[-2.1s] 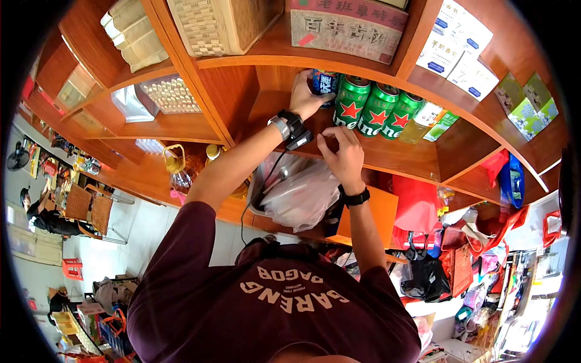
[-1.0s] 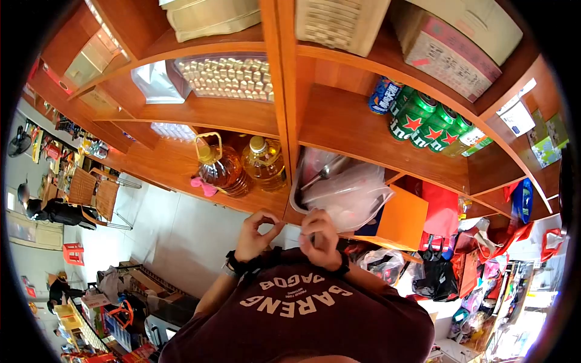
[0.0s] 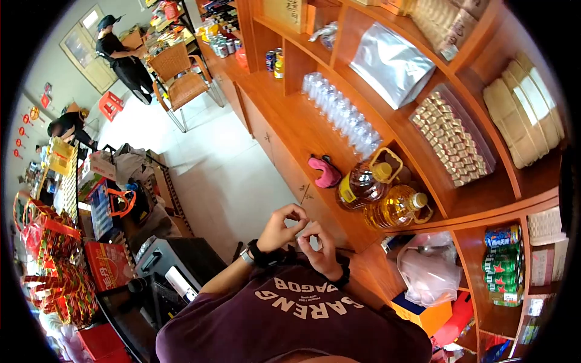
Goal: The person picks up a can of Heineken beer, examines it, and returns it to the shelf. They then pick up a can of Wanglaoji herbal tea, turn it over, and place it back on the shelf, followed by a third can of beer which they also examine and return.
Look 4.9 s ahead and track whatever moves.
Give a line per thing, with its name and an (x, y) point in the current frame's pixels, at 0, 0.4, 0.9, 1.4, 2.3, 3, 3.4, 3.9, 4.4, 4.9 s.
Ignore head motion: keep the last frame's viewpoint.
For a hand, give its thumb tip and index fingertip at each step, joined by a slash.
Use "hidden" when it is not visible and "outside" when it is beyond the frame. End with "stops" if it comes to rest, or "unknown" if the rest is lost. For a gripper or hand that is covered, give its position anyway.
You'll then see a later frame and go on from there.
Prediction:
left hand: (307, 218)/(304, 217) (281, 220)/(279, 218) (275, 215)/(273, 206) (275, 205)/(279, 193) (229, 156)/(227, 152) (205, 123)/(205, 123) (208, 115)/(209, 117) (198, 97)/(198, 99) (174, 93)/(175, 91) (169, 90)/(170, 90)
right hand: (302, 235)/(305, 235) (273, 236)/(277, 234) (272, 219)/(274, 216) (272, 204)/(273, 201) (220, 150)/(222, 152) (201, 117)/(202, 120) (203, 108)/(205, 111) (192, 92)/(195, 93) (167, 88)/(170, 90) (170, 81)/(173, 82)

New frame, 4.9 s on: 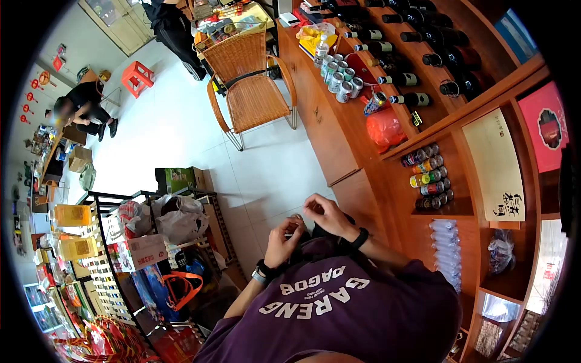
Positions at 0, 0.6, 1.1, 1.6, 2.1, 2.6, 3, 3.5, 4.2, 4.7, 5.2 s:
blue beer can with yellow top band: (375, 103) (375, 103) (373, 102) (372, 102) (362, 98) (338, 74) (329, 83) (320, 99) (367, 182) (374, 248) (361, 287)
left hand: (301, 226)/(300, 221) (303, 161)/(303, 159) (322, 126)/(322, 124) (333, 109)/(334, 109) (324, 92)/(326, 90) (326, 96)/(335, 82) (315, 106)/(325, 89) (304, 119)/(325, 106) (340, 196)/(366, 184) (349, 254)/(375, 240) (337, 284)/(368, 278)
right hand: (304, 208)/(306, 205) (332, 129)/(338, 119) (362, 94)/(369, 82) (367, 100)/(373, 98) (360, 99)/(365, 91) (340, 69)/(359, 58) (335, 72)/(341, 72) (325, 87)/(337, 91) (383, 178)/(389, 180) (391, 249)/(395, 248) (375, 294)/(379, 291)

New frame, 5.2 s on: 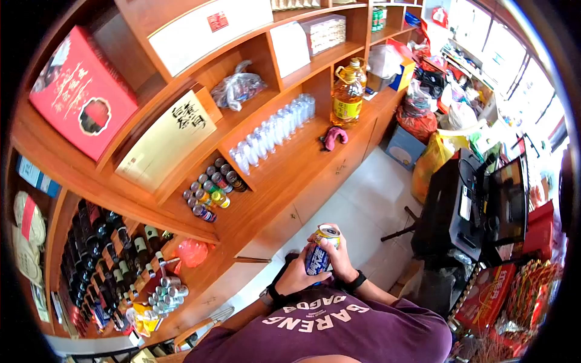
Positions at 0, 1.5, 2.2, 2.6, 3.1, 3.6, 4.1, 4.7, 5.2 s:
blue beer can with yellow top band: (321, 250) (336, 156) (392, 133) (417, 126) (424, 124) (429, 106) (418, 86) (399, 48) (397, 34)
left hand: (328, 272)/(314, 240) (333, 183)/(336, 163) (387, 156)/(385, 141) (414, 146)/(408, 132) (423, 141)/(415, 131) (430, 116)/(426, 111) (420, 96)/(415, 92) (407, 60)/(390, 53) (401, 45)/(385, 38)
right hand: (321, 237)/(320, 226) (338, 145)/(344, 142) (394, 127)/(395, 127) (417, 121)/(417, 121) (425, 121)/(423, 121) (432, 106)/(430, 108) (419, 83)/(419, 84) (400, 45)/(392, 45) (400, 43)/(391, 32)

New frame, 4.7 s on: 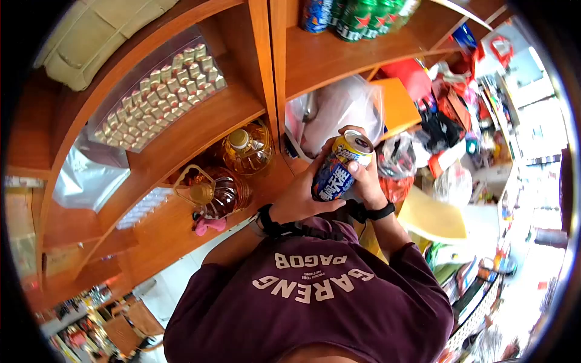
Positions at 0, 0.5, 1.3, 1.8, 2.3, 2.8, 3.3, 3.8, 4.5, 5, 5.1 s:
blue beer can with yellow top band: (340, 167) (375, 102) (346, 22) (326, 19) (332, 17) (335, 17) (338, 21) stops
left hand: (345, 202)/(330, 144) (379, 127)/(348, 85) (360, 40)/(334, 19) (336, 37)/(314, 18) (343, 33)/(322, 12) (346, 30)/(323, 11) (354, 38)/(297, 16) (401, 131)/(356, 101) (298, 225)/(262, 214) (244, 304)/(236, 299) (240, 315)/(235, 310)
right hand: (348, 165)/(341, 129) (374, 130)/(375, 75) (374, 51)/(376, 41) (368, 52)/(368, 45) (371, 53)/(373, 49) (372, 54)/(374, 49) (389, 66)/(392, 62) (403, 157)/(385, 109) (316, 266)/(282, 244) (273, 332)/(238, 322) (269, 342)/(236, 335)

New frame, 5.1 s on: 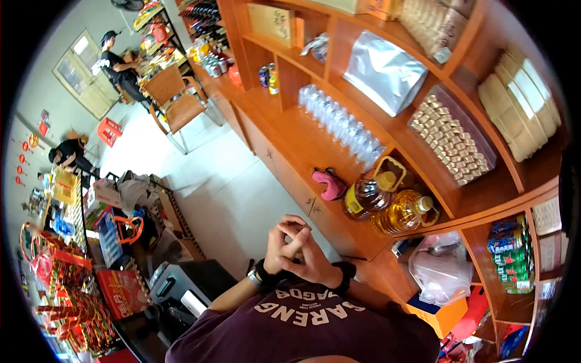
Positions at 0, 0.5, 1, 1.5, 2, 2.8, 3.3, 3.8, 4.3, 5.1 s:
left hand: (303, 227)/(302, 221) (265, 224)/(264, 218) (253, 201)/(253, 198) (219, 163)/(224, 163) (214, 132)/(220, 134) (190, 106)/(196, 108) (173, 113)/(178, 115) (170, 103)/(175, 105) (172, 84)/(175, 85) (193, 57)/(197, 61)
right hand: (278, 260)/(282, 224) (247, 259)/(243, 226) (238, 231)/(233, 203) (212, 188)/(206, 176) (207, 147)/(204, 139) (177, 117)/(180, 113) (159, 121)/(163, 116) (158, 112)/(163, 107) (162, 85)/(164, 84) (184, 66)/(194, 62)

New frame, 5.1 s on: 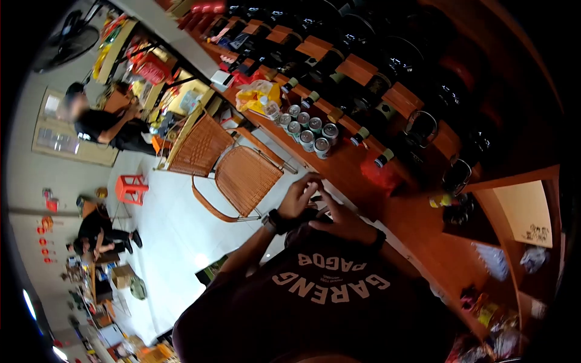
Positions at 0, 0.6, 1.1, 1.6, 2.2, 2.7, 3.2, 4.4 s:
slim pale green drink can: (295, 131) (295, 131) (291, 129) (281, 148) (312, 197) (350, 248) (394, 314) (414, 353)
left hand: (316, 181)/(322, 179) (299, 135)/(298, 114) (295, 132)/(295, 113) (270, 127)/(279, 116) (298, 195)/(309, 183) (338, 256)/(363, 234) (381, 327)/(410, 311) (414, 358)/(428, 352)
right hand: (312, 222)/(318, 185) (275, 210)/(284, 181) (280, 204)/(286, 179) (285, 155)/(292, 142) (319, 197)/(324, 192) (354, 259)/(358, 242) (395, 323)/(403, 310) (417, 362)/(422, 356)

